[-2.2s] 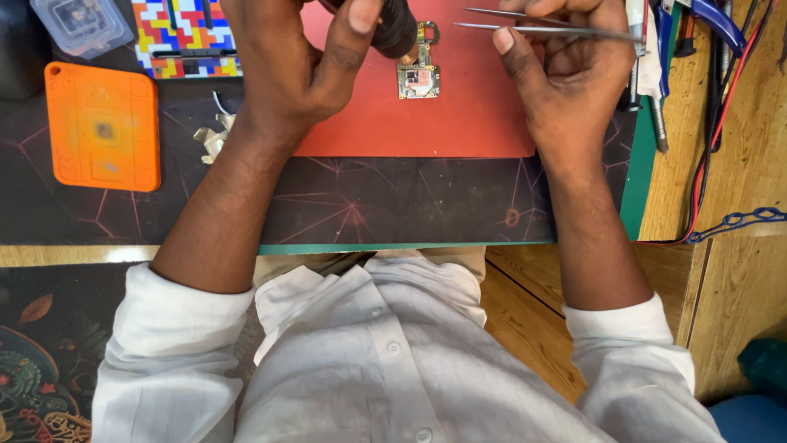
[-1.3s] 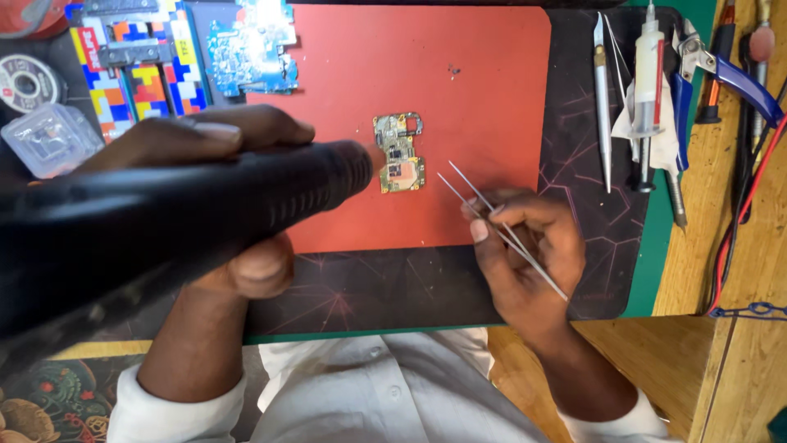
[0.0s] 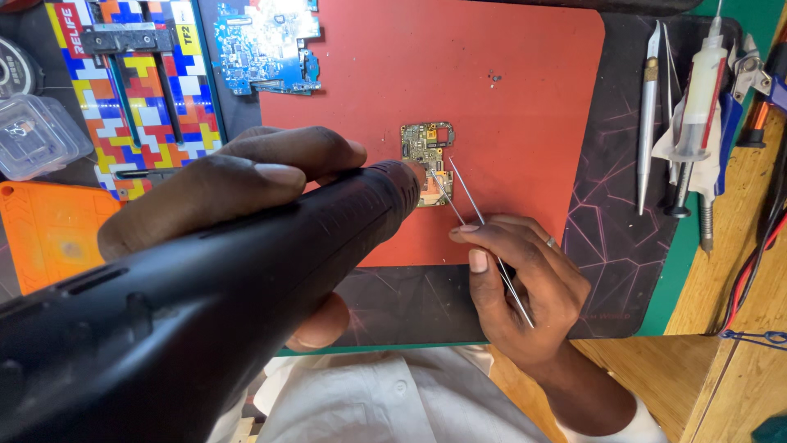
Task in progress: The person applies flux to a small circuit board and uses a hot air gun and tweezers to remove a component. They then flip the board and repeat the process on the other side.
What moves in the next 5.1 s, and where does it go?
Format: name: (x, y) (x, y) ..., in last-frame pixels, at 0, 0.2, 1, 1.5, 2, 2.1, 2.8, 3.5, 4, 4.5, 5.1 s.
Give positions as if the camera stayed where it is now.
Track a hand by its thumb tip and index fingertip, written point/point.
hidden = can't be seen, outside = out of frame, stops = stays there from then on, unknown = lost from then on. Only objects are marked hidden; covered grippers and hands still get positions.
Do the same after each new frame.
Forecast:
black hot air gun: (197, 308) (193, 305) (192, 274) (197, 273) (200, 270) (200, 269) (207, 267) (197, 265) (164, 273) (235, 212) (268, 211)
metal tweezers: (487, 244) (482, 245) (479, 242) (482, 244) (485, 246) (485, 246) (477, 244) (488, 241) (608, 218) (621, 141) (577, 140)
left hand: (358, 321)/(294, 179) (356, 309)/(299, 171) (353, 289)/(302, 145) (355, 302)/(308, 150) (355, 301)/(312, 147) (357, 299)/(311, 151) (360, 288)/(310, 158) (346, 276)/(289, 146) (388, 293)/(349, 158) (352, 258)/(349, 204) (350, 263)/(323, 189)
right hand: (476, 244)/(475, 229) (472, 245)/(472, 230) (469, 242)/(468, 230) (472, 245)/(470, 233) (477, 243)/(473, 233) (477, 243)/(473, 233) (466, 246)/(463, 232) (476, 246)/(475, 228) (583, 227)/(576, 204) (558, 159)/(596, 129) (511, 152)/(557, 124)

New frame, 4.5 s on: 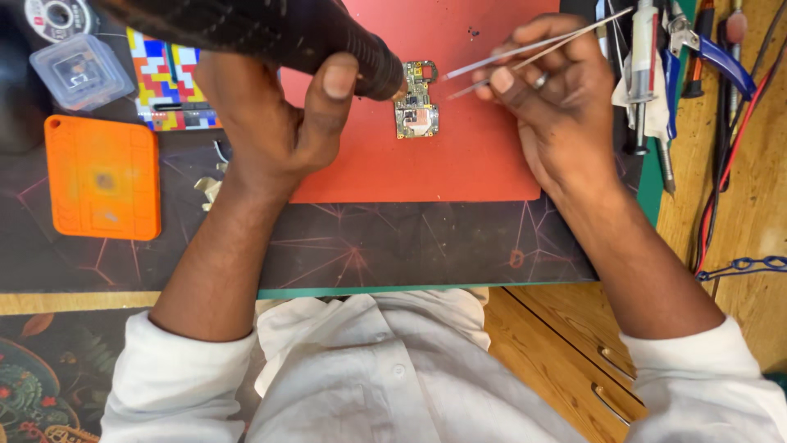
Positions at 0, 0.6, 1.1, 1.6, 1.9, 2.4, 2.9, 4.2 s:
black hot air gun: (271, 27) (291, 37) (300, 32) (300, 36) (303, 42) (310, 42) (318, 45) (330, 48)
metal tweezers: (541, 48) (512, 57) stops
left hand: (348, 55)/(344, 48) (347, 70)/(326, 36) (358, 67)/(327, 32) (356, 64)/(326, 28) (360, 62)/(335, 38) (364, 63)/(332, 33) (362, 65)/(330, 28) (310, 35)/(278, 9)
right hand: (501, 73)/(523, 45) (467, 81)/(494, 44) (463, 81)/(485, 49) stops

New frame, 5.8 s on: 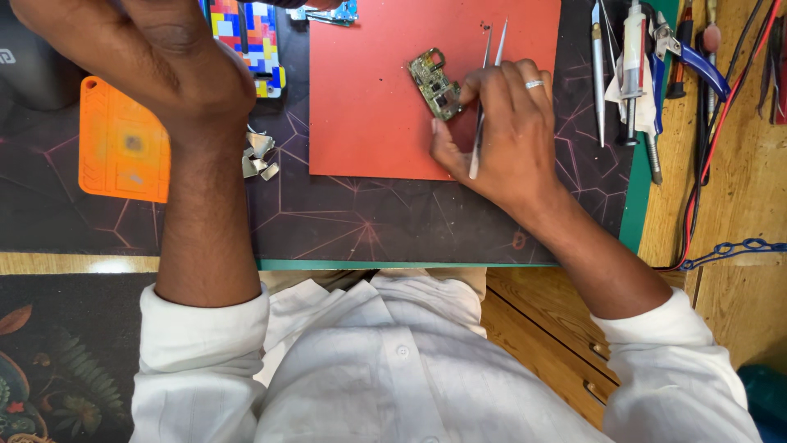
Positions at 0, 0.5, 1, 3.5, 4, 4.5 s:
black hot air gun: (289, 4) (287, 6) (283, 7) (308, 5) (301, 4) (294, 4)
metal tweezers: (483, 101) (511, 84) (552, 70) (528, 34) (555, 77) (498, 85)
small green circuit board: (435, 85) (435, 85) (455, 45) (454, 22) (441, 75) (418, 69)
left hand: (161, 6)/outside (164, 10)/outside (178, 5)/outside (198, 6)/outside unknown
right hand: (446, 120)/(470, 94) (458, 116)/(495, 85) (517, 39)/(532, 38) (496, 40)/(507, 18) (491, 92)/(529, 80) (454, 98)/(481, 90)

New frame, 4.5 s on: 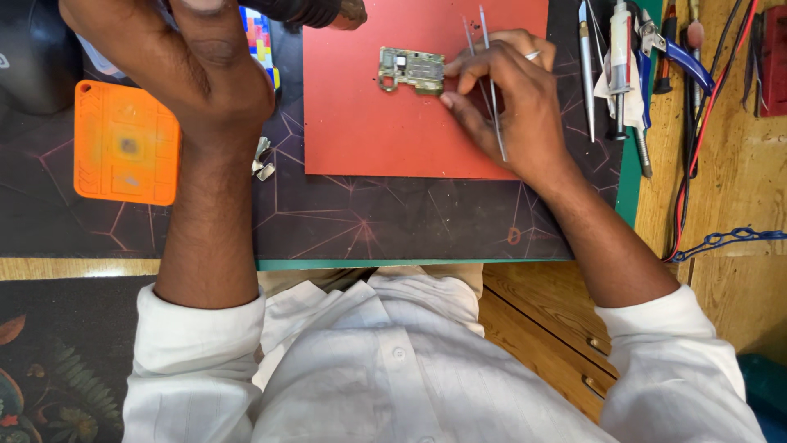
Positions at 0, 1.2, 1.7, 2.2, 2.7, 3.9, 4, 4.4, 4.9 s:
black hot air gun: (289, 10) outside outside outside outside (243, 5) (248, 8) (242, 14) (254, 23)
metal tweezers: (488, 86) (462, 51) (471, 60) (508, 68) (644, 127) (737, 173) (730, 166) (531, 188) (534, 187)
small green circuit board: (411, 71) (423, 70) (427, 80) (432, 61) stops
flux syringe with red label: (620, 53) (620, 53) (620, 53) (620, 53) (620, 53) (717, 59) (682, 68) (441, 153) (447, 153)
left hand: outside outside outside outside (358, 17)/outside (346, 45)/(344, 13) (352, 44)/(348, 24) (353, 44)/(342, 24) (364, 47)/(350, 33)
right hand: (446, 100)/(472, 91) (420, 111)/(444, 52) (435, 113)/(460, 72) (456, 83)/(490, 57) (598, 156)/(625, 123) (636, 161)/(724, 124) (624, 180)/(713, 132) (487, 254)/(511, 194) (489, 249)/(514, 189)

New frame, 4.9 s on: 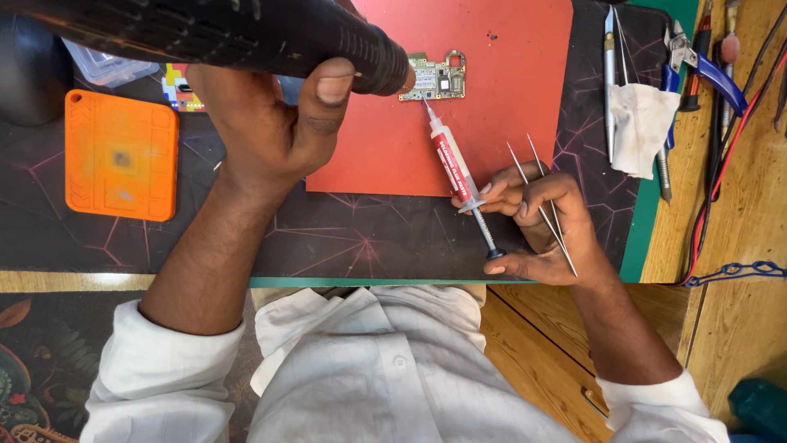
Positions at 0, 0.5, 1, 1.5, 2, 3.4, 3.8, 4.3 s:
black hot air gun: (221, 32) (227, 35) (233, 41) (239, 38) (245, 40) (246, 45) (244, 58) (279, 62)
metal tweezers: (546, 207) (548, 207) (548, 209) (543, 205) (545, 209) (559, 215) (695, 175) (726, 176)
flux syringe with red label: (453, 165) (455, 166) (456, 169) (448, 164) (452, 165) (466, 167) (651, 94) (713, 87)
left hand: (354, 65)/(340, 38) (366, 79)/(337, 43) (369, 84)/(337, 44) (382, 80)/(352, 39) (372, 81)/(352, 49) (362, 79)/(352, 48) (368, 92)/(362, 60) (370, 91)/(361, 78)
right hand: (492, 268)/(524, 208) (493, 269)/(526, 208) (495, 276)/(528, 214) (489, 269)/(520, 206) (491, 270)/(521, 209) (504, 275)/(539, 217) (593, 201)/(675, 168) (653, 155)/(723, 137)

